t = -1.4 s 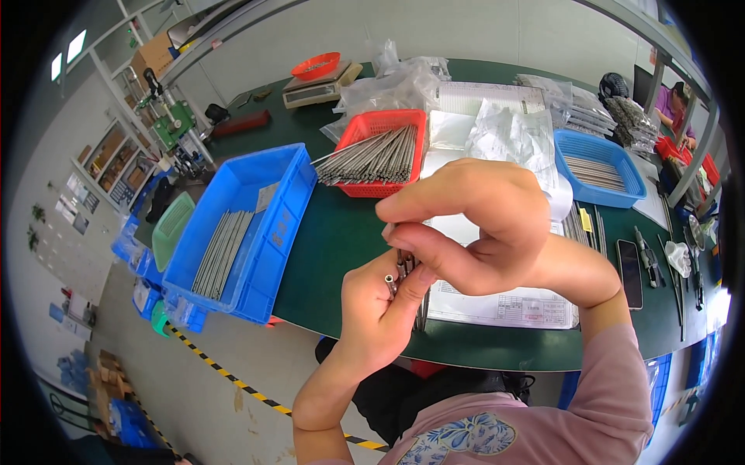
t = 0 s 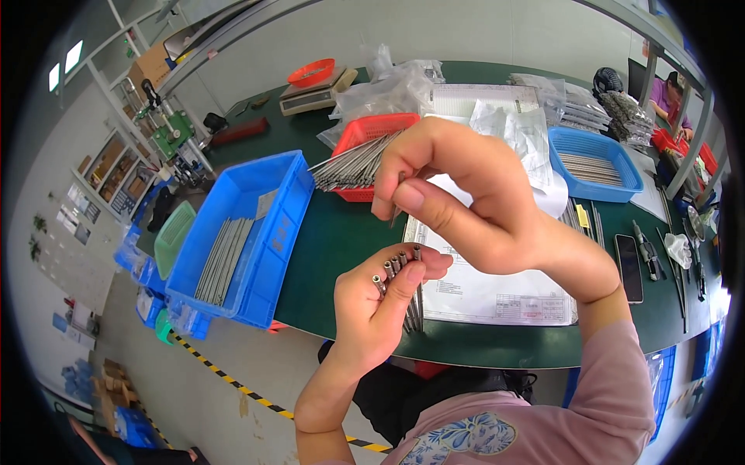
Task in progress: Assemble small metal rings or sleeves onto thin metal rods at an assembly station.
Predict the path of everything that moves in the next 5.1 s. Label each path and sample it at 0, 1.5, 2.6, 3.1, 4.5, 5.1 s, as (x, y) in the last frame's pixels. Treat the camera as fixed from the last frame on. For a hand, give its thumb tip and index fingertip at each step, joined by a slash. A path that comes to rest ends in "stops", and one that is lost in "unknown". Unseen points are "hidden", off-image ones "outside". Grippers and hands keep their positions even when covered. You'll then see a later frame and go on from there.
small bunch of metal tubes: (402, 270) (424, 241) (391, 252) (385, 258) (390, 256) (392, 257)
thin metal gauge pin: (395, 216) hidden (392, 228) (378, 234) (380, 236) (380, 230)
left hand: (420, 262)/(434, 258) (431, 248)/(434, 259) (398, 248)/(414, 239) (396, 255)/(411, 251) (407, 258)/(419, 253) (406, 255)/(415, 260)
right hand: (407, 204)/(398, 191) (396, 157)/(390, 135) (394, 199)/(389, 193) (377, 211)/(378, 209) (382, 217)/(385, 215) (385, 223)/(392, 226)

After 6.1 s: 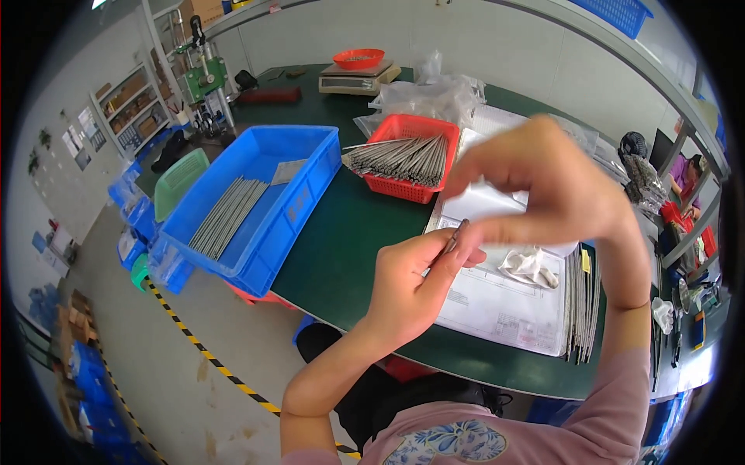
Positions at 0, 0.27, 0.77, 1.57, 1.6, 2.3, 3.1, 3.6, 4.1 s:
small bunch of metal tubes: (447, 249) (434, 254) (422, 275) (435, 279) (435, 280) (441, 282) (487, 244) stops
thin metal gauge pin: hidden hidden hidden (463, 204) (465, 207) (455, 224) (497, 218) hidden hidden
single metal tube: (456, 236) (454, 222) (456, 92) hidden hidden hidden hidden hidden hidden
left hand: (461, 249)/(467, 245) (461, 247)/(464, 241) (429, 251)/(432, 242) (437, 258)/(441, 246) (439, 258)/(442, 246) (449, 257)/(453, 248) (481, 258)/(487, 252) (504, 241)/(496, 244) (465, 275)/(457, 264)
right hand: (468, 232)/(470, 195) (486, 177)/(489, 171) (485, 50)/(484, 40) (469, 195)/(465, 183) (468, 209)/(466, 195) (467, 207)/(467, 205) (505, 206)/(504, 205) unknown

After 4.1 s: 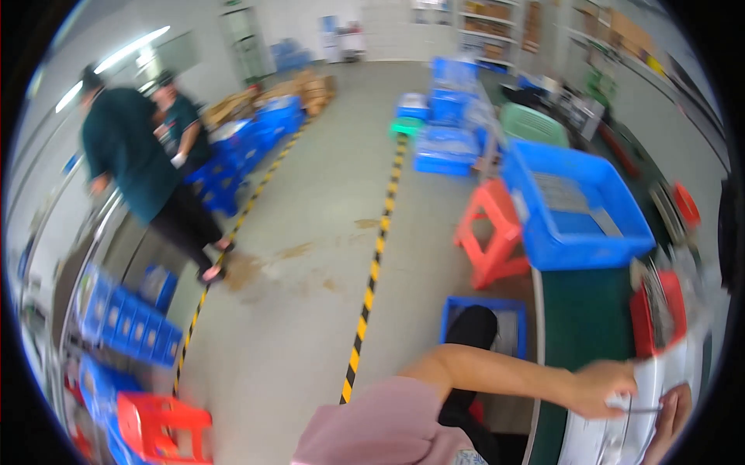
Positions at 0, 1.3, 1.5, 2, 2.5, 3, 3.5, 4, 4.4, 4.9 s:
large bunch of metal tubes: hidden hidden hidden hidden (551, 201) (550, 201) (546, 203) (552, 191) (616, 210) (594, 365)
left hand: (616, 411)/(622, 400) (566, 381)/(569, 383) (567, 373)/(571, 374) (551, 210)/(546, 199) (518, 211)/(517, 202) (520, 213)/(518, 202) (518, 206)/(516, 195) (536, 187)/(532, 182) (580, 185)/(584, 179) (600, 343)/(610, 344)
right hand: (672, 395)/(676, 393) outside outside (576, 444)/(592, 430) (573, 453)/(580, 450) (570, 454)/(576, 449) (569, 452)/(574, 447) (571, 448)/(573, 441) (584, 431)/(600, 420) (549, 391)/(550, 400)

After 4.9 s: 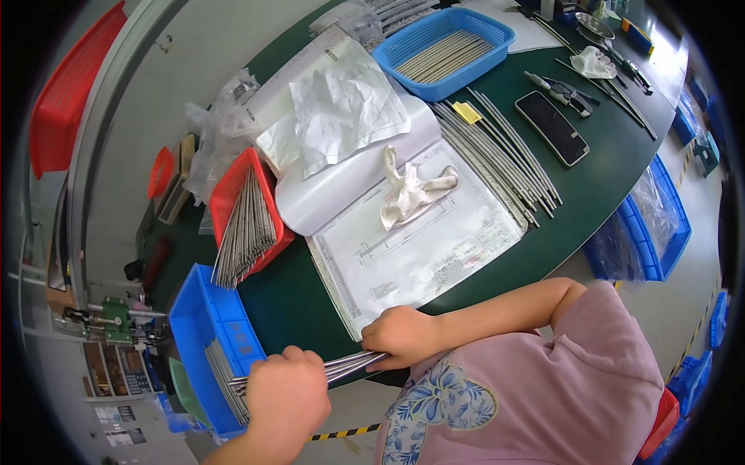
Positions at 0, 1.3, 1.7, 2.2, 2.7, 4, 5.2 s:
thin metal gauge pin: hidden hidden hidden hidden hidden (302, 330) (289, 367)
large bunch of metal tubes: (326, 372) (342, 342) (369, 324) (351, 328) (331, 354) (319, 352) (318, 362)
left hand: (306, 388)/(299, 381) (339, 373)/(328, 322) (395, 340)/(368, 335) (354, 369)/(357, 344) (360, 352)/(357, 335) (343, 344)/(339, 332) (344, 351)/(340, 337)
right hand: (375, 365)/(383, 350) (387, 341)/(375, 329) (387, 335)/(382, 325) (386, 343)/(378, 331) (376, 252)/(350, 254) (312, 327)/(300, 330) (297, 356)/(285, 363)

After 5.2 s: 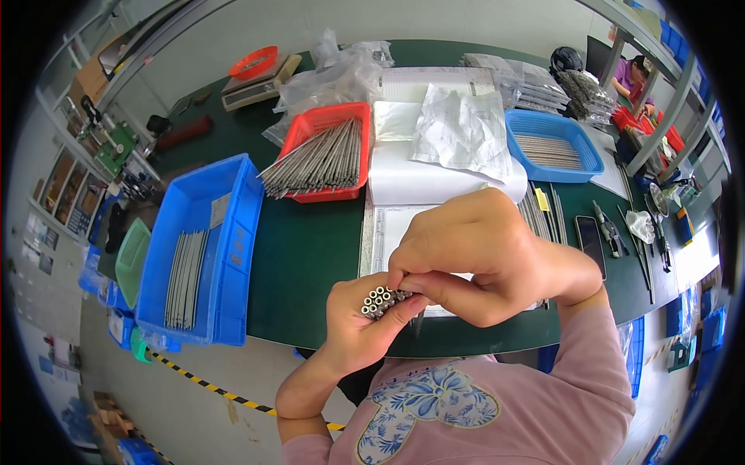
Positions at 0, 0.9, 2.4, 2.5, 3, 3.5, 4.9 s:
thin metal gauge pin: (403, 282) (400, 280) (397, 268) (398, 268) (444, 249) hidden hidden
large bunch of metal tubes: (385, 302) (378, 303) (380, 298) (382, 299) (380, 295) (386, 300) (367, 297)
left hand: (425, 301)/(426, 288) (418, 300)/(421, 286) (422, 293)/(423, 285) (423, 296)/(422, 286) (417, 292)/(420, 254) (425, 295)/(415, 229) (385, 285)/(399, 253)
right hand: (415, 276)/(408, 276) (415, 270)/(401, 272) (406, 270)/(404, 266) (408, 271)/(405, 267) (438, 271)/(439, 262) (420, 299)/(414, 280) (350, 138)/(353, 132)

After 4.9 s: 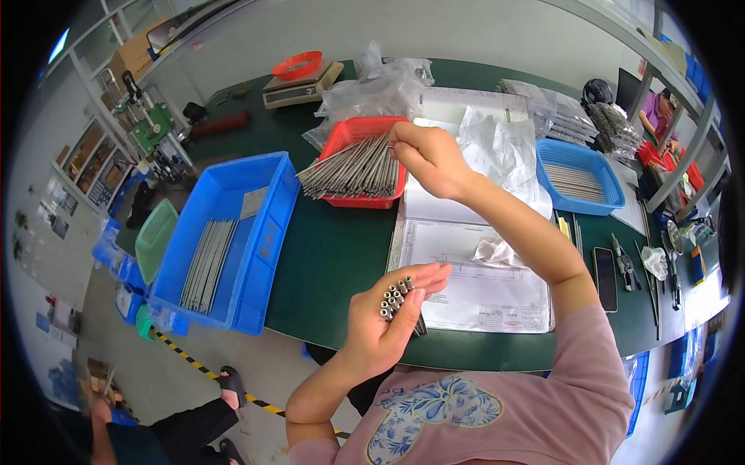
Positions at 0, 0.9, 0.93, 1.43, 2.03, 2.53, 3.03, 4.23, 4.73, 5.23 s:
thin metal gauge pin: hidden (466, 281) (462, 282) (479, 281) (484, 278) (479, 274) hidden (440, 276) (433, 276) (430, 280)
large bunch of metal tubes: (397, 299) (452, 296) (450, 298) (456, 305) (456, 303) (452, 297) (440, 299) (411, 312) stops
left hand: (416, 289)/(431, 261) (470, 295)/(474, 278) (471, 298)/(475, 281) (473, 303)/(479, 285) (474, 303)/(476, 291) (470, 300)/(476, 286) (458, 298)/(468, 280) (440, 309)/(447, 293) (440, 308)/(443, 295) (440, 307)/(440, 295)
right hand: (393, 150)/(396, 145) (480, 268)/(478, 260) (479, 272)/(478, 264) (483, 285)/(481, 279) (482, 284)/(489, 273) (477, 275)/(483, 268) (477, 246)/(478, 240) (450, 273)/(445, 269) (441, 276)/(436, 275) (442, 279)/(441, 279)

